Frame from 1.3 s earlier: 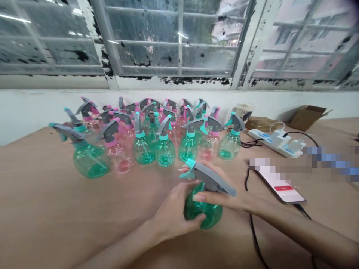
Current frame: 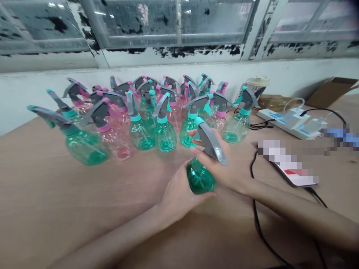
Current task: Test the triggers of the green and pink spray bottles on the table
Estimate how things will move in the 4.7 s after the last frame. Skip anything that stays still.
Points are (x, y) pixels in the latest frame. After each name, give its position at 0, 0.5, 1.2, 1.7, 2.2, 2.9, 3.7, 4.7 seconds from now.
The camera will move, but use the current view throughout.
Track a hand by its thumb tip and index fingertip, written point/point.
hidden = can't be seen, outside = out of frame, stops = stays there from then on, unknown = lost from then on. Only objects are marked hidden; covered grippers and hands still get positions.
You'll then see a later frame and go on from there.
left hand: (215, 197)/(196, 160) (214, 192)/(197, 163) (211, 206)/(190, 160) (209, 200)/(190, 162) (209, 200)/(190, 164) (206, 197)/(189, 160) (206, 196)/(191, 165) (206, 194)/(192, 165)
right hand: (193, 151)/(193, 136) (195, 151)/(196, 137) (193, 147)/(194, 141) (192, 149)/(189, 137) (192, 151)/(191, 143) (192, 151)/(189, 133) (194, 145)/(195, 143) (197, 145)/(197, 147)

